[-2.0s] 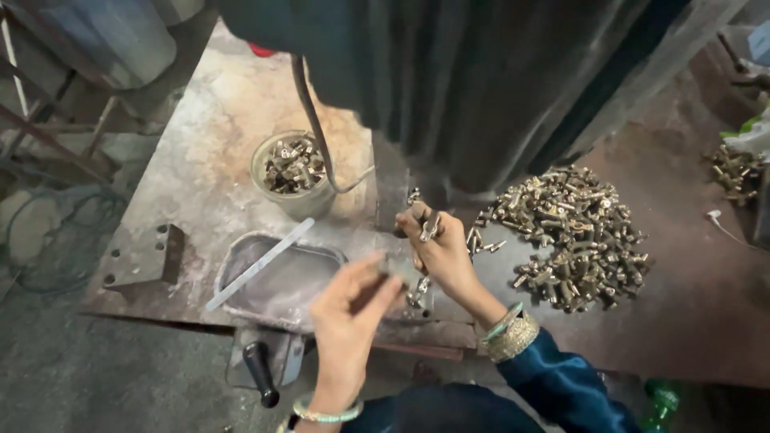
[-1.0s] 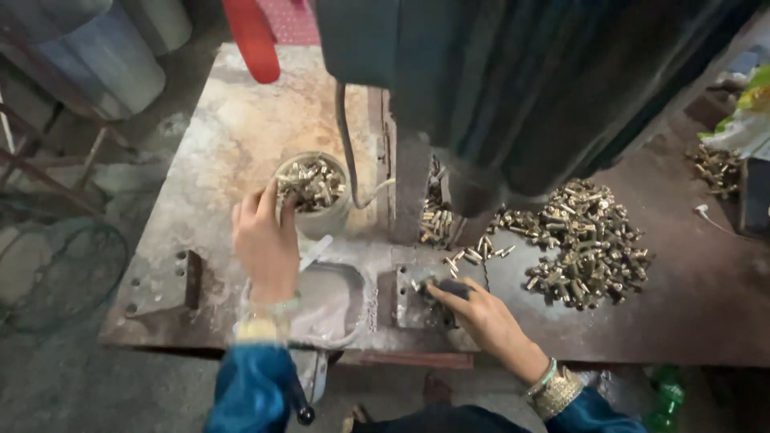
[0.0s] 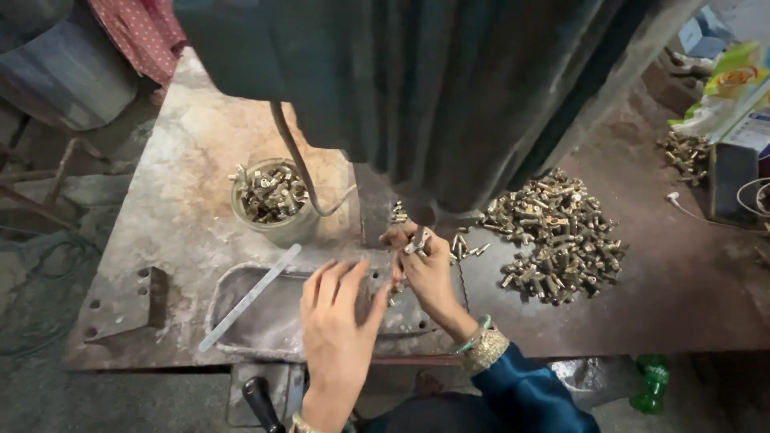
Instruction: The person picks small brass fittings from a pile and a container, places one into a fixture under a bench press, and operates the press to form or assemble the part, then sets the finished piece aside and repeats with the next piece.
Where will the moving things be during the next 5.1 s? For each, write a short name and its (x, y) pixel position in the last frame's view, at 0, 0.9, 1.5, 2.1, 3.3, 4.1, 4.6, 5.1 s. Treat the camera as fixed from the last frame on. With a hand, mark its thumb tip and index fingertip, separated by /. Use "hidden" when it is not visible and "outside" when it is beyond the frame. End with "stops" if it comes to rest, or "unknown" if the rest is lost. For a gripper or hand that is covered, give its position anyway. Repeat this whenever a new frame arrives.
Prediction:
left hand: (388, 291)/(365, 264) (487, 303)/(485, 298) (426, 339)/(438, 303) (485, 360)/(489, 350) (384, 342)/(381, 334) (393, 302)/(395, 285) (387, 316)/(374, 296) (389, 285)/(379, 258)
right hand: (393, 234)/(385, 241) (393, 244)/(392, 250) (393, 263)/(398, 269) (397, 240)/(394, 243) (397, 238)/(394, 246) (395, 247)/(392, 255) (396, 244)/(392, 255) (397, 264)/(394, 261)

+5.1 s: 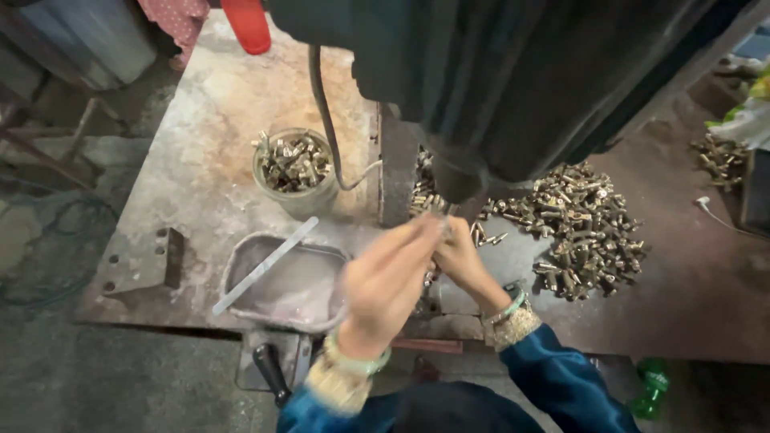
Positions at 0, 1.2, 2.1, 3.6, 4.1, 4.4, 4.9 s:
dark metal holding tool: hidden (414, 267) (426, 226) (441, 211) (442, 219) (443, 220) (438, 216)
small brass fitting: hidden (427, 251) (436, 230) (449, 215) (450, 224) stops
small brass fitting: hidden hidden hidden hidden (361, 299) (407, 305) hidden
left hand: (418, 251)/(412, 222) (431, 256)/(421, 237) (480, 313)/(482, 303) (327, 301)/(330, 292) (347, 307)/(349, 298) (400, 317)/(397, 308) (415, 278)/(404, 260)
right hand: (417, 240)/(415, 237) (413, 265)/(409, 244) (405, 235)/(404, 243) (426, 203)/(421, 210) (427, 209)/(425, 214) (429, 206)/(424, 216) (424, 206)/(418, 214)

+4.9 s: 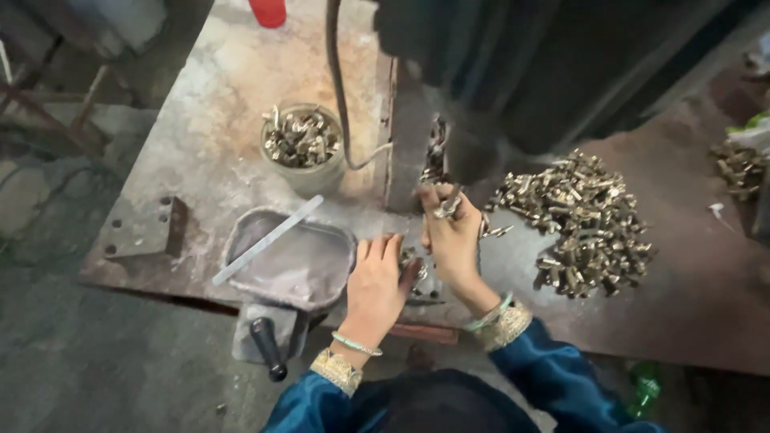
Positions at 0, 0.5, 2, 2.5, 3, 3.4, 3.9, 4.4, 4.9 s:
dark metal holding tool: (438, 204) (434, 210) (411, 261) (435, 217) (431, 204) (435, 207) (437, 210) (436, 208) (442, 212)
small brass fitting: hidden (398, 275) (425, 248) (445, 217) (438, 204) (443, 209) (445, 211) (446, 209) (451, 212)
left hand: (410, 264)/(401, 246) (399, 272)/(391, 249) (426, 253)/(418, 231) (430, 296)/(427, 269) (538, 232)/(541, 226) (458, 282)/(463, 277) (472, 300)/(476, 282) (427, 279)/(430, 269) (461, 316)/(469, 303)
right hand: (425, 192)/(418, 201) (419, 202)/(414, 211) (412, 254)/(417, 230) (419, 209)/(416, 217) (414, 199)/(404, 203) (414, 210)/(413, 223) (411, 219)/(417, 233) (411, 217)/(416, 231) (420, 210)/(423, 222)

